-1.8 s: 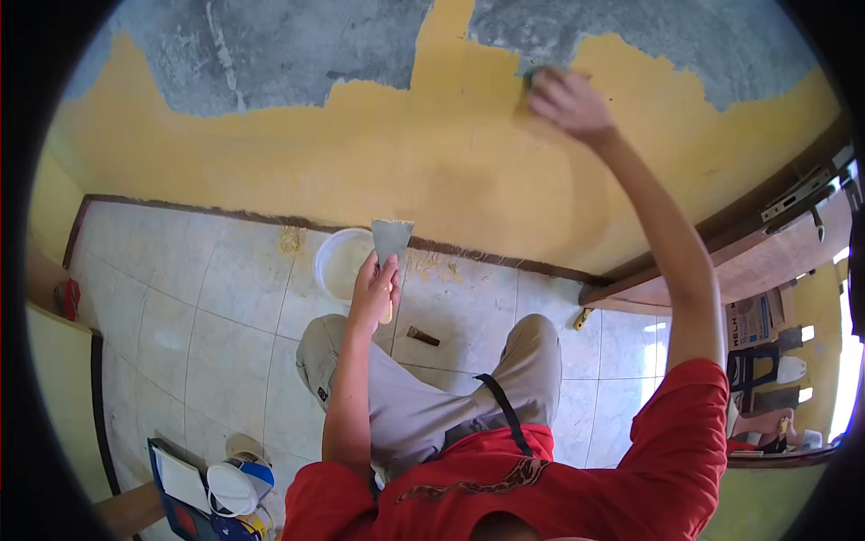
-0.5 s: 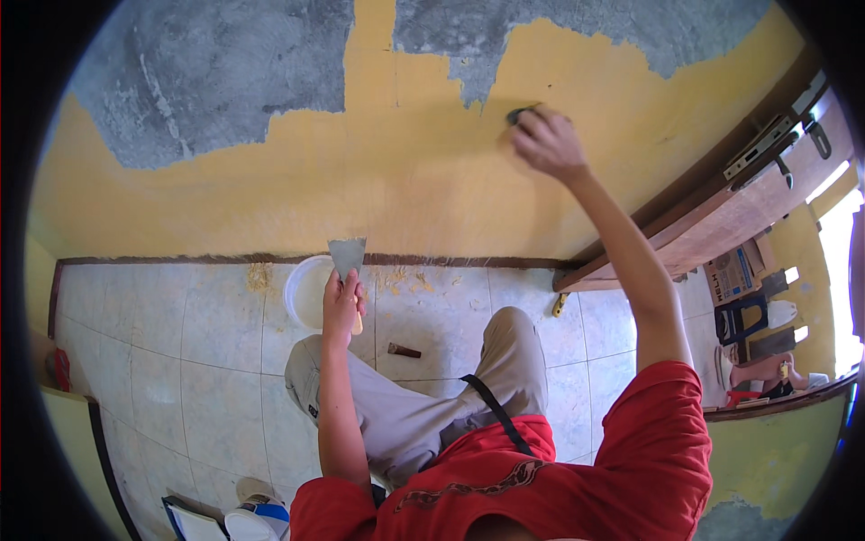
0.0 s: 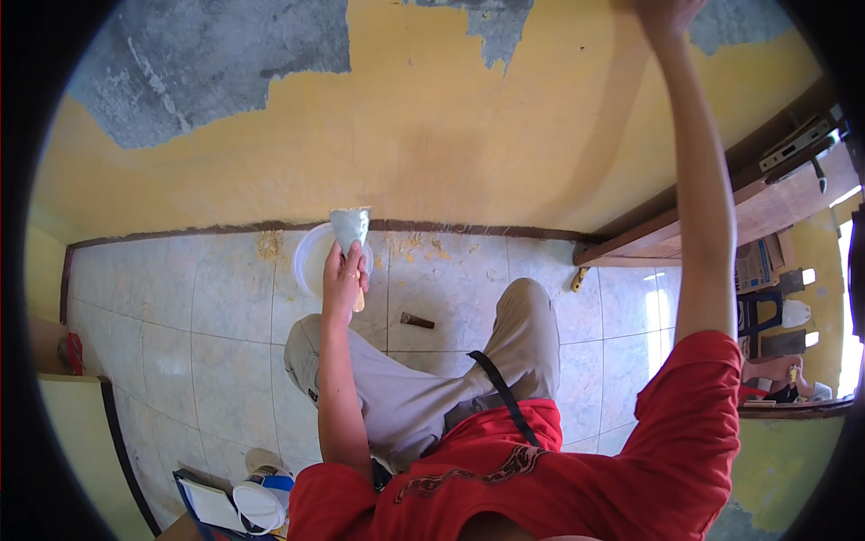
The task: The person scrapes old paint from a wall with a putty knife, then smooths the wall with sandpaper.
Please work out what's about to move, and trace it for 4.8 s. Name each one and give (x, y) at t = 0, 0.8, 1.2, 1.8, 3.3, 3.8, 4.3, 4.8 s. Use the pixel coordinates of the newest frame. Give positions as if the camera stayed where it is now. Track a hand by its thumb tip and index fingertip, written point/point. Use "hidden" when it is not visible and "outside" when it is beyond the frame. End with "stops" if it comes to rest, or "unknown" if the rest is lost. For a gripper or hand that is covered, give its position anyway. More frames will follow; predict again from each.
putty knife with wooden handle: (351, 249) (374, 250) (363, 257) (366, 252) (384, 255) (426, 250) (494, 208) (565, 228)
dark crumpled sandpaper: hidden hidden (497, 110) (505, 20) (506, 291) stops
left hand: (361, 240)/(364, 248) (381, 244)/(383, 253) (370, 247)/(373, 255) (371, 247)/(373, 258) (386, 247)/(389, 257) (423, 244)/(427, 259) (474, 229)/(481, 235) (501, 195)/(515, 208)
right hand: outside outside (499, 124)/(488, 117) (498, 44)/(497, 34) (489, 272)/(495, 268) (462, 238)/(448, 252) (489, 207)/(489, 210) (562, 216)/(570, 222)

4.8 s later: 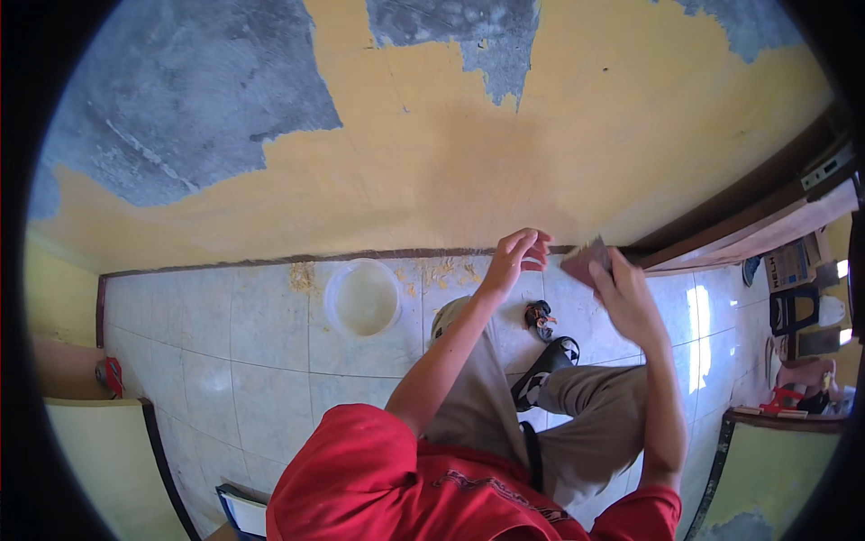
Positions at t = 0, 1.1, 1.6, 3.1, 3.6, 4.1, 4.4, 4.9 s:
putty knife with wooden handle: (599, 275) (562, 81) (560, 77) (550, 117) (547, 115) (535, 117) (527, 111) (558, 110)
left hand: (532, 230)/(547, 241) (516, 69)/(541, 57) (508, 72)/(537, 60) (513, 113)/(541, 98) (487, 106)/(522, 88) (490, 106)/(516, 91) (491, 110)/(519, 101) (504, 104)/(528, 95)
right hand: (595, 263)/(605, 265) (515, 76)/(535, 80) (531, 77)/(537, 76) (521, 115)/(533, 116) (509, 110)/(524, 109) (505, 107)/(513, 108) (506, 109)/(523, 111) (544, 108)/(556, 105)

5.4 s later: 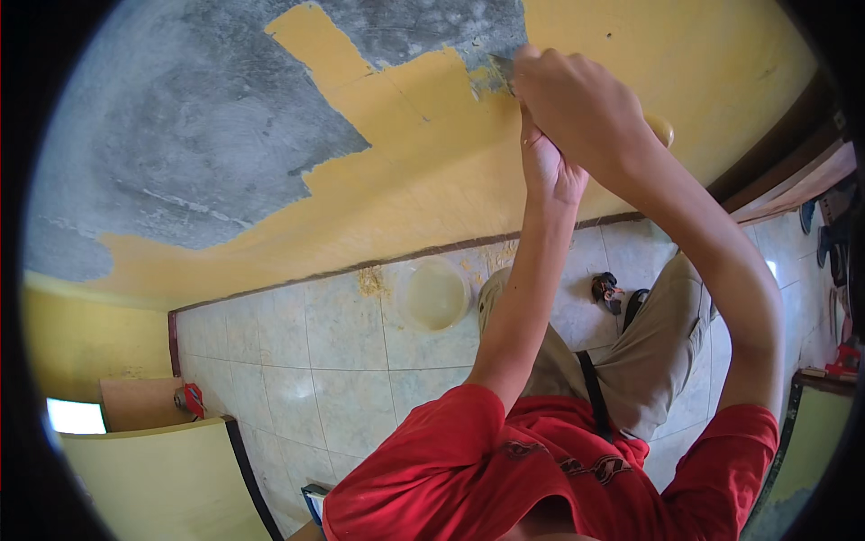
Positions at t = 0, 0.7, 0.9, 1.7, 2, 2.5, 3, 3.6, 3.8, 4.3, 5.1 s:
putty knife with wooden handle: (568, 95) (552, 97) (565, 91) (540, 132) (523, 135) (547, 228) (551, 194) (413, 59) (479, 186) (497, 207) (587, 110)
left hand: (531, 93)/(547, 77) (511, 96)/(522, 79) (523, 88)/(538, 72) (516, 135)/(534, 129) (530, 271)/(538, 270) (509, 282)/(517, 278) (505, 284)/(511, 278) (492, 288)/(499, 281) (488, 291)/(494, 283) (484, 291)/(489, 283) (555, 107)/(593, 92)
right hand: (537, 86)/(550, 83) (530, 98)/(538, 90) (523, 83)/(532, 74) (532, 133)/(543, 134) (514, 122)/(509, 122) (541, 226)/(540, 235) (539, 166)/(548, 139) (411, 140)/(418, 137) (494, 238)/(496, 229) (527, 213)/(521, 192) (580, 119)/(588, 128)

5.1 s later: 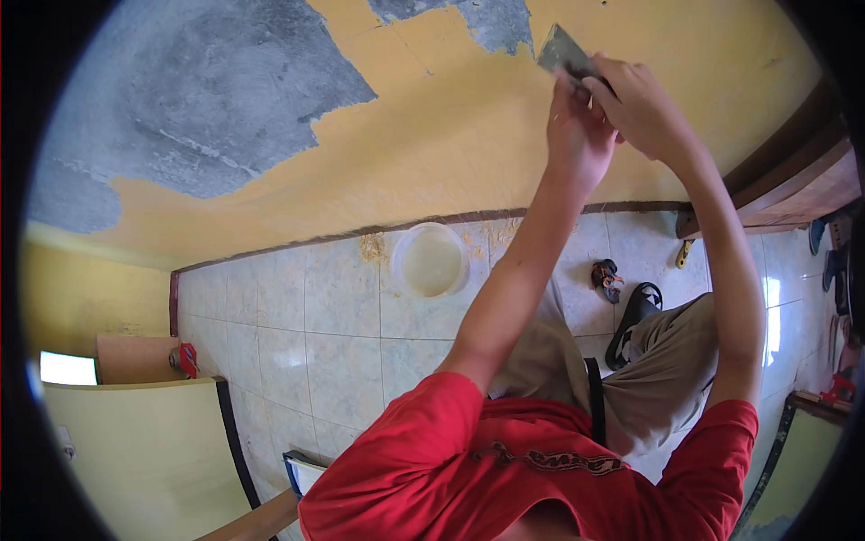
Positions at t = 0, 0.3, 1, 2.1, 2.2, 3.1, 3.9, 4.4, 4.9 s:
putty knife with wooden handle: (587, 76) (572, 50) (559, 50) (544, 57) (536, 62) (537, 63) (529, 65) (524, 69) (518, 84)
left hand: (556, 72)/(594, 62) (547, 54)/(575, 37) (526, 62)/(560, 48) (532, 71)/(555, 56) (535, 71)/(557, 55) (523, 65)/(527, 42) (500, 67)/(511, 42) (535, 56)/(544, 45) (474, 86)/(507, 68)
right hand: (578, 82)/(589, 95) (587, 62)/(600, 61) (549, 51)/(572, 57) (504, 54)/(525, 55) (500, 57)/(518, 56) (503, 46)/(529, 52) (510, 58)/(513, 63) (498, 62)/(510, 69) (497, 74)/(516, 79)

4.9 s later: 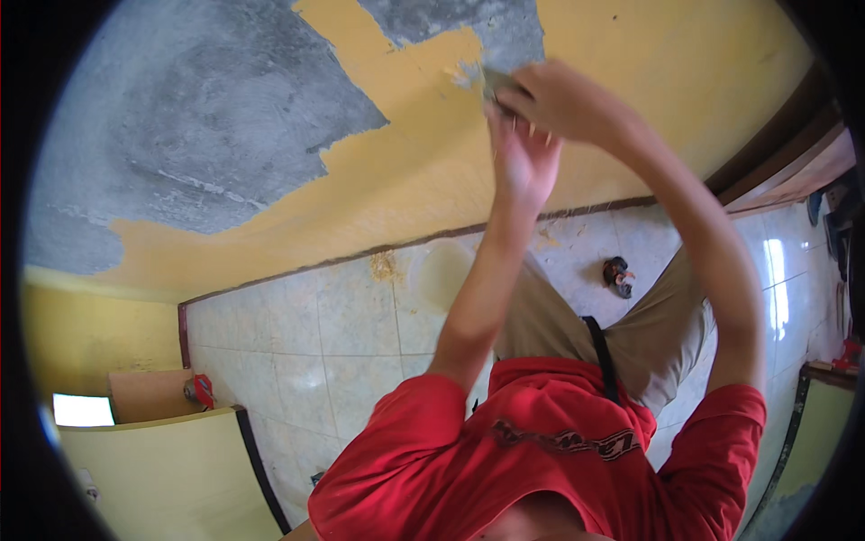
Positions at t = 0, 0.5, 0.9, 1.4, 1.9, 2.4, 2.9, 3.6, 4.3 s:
putty knife with wooden handle: (530, 100) (494, 72) (585, 259) (557, 173) (550, 42) (545, 61) (543, 59) (535, 49) (535, 64)
left hand: (485, 104)/(516, 82) (520, 288)/(528, 284) (521, 286)/(528, 282) (521, 284)/(530, 283) (518, 64)/(541, 49) (519, 67)/(534, 49) (526, 63)/(541, 45) (497, 60)/(519, 42) (504, 89)/(507, 38)
right hand: (509, 91)/(527, 94) (477, 46)/(485, 71) (579, 245)/(577, 250) (569, 189)/(562, 180) (554, 40)/(558, 33) (541, 58)/(544, 43) (533, 53)/(540, 40) (511, 49)/(530, 41) (500, 54)/(508, 39)

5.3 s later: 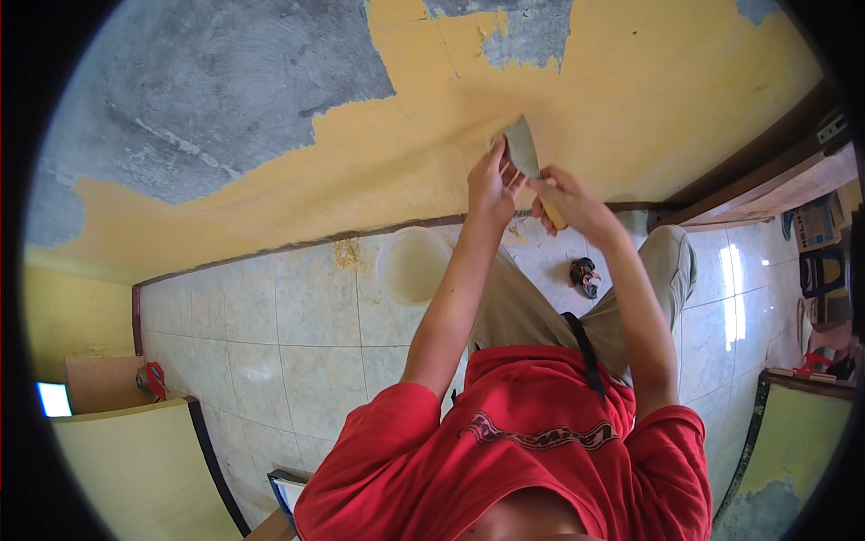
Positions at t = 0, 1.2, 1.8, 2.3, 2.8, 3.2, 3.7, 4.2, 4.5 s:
putty knife with wooden handle: (532, 170) (549, 35) (598, 239) (598, 197) (535, 272) (608, 130) (588, 53) (580, 51) (573, 52)
left hand: (496, 138)/(507, 138) (528, 272)/(530, 270) (523, 231)/(528, 226) (499, 137)/(483, 144) (496, 129)/(480, 142) (532, 129)/(537, 131) (551, 66)/(567, 59) (545, 67)/(559, 61) (543, 68)/(558, 62)
right hand: (534, 183)/(532, 187) (568, 107)/(551, 37) (601, 256)/(603, 241) (612, 212)/(604, 209) (535, 270)/(535, 273) (605, 129)/(609, 124) (589, 63)/(600, 59) (572, 58)/(595, 62) (572, 65)/(593, 61)

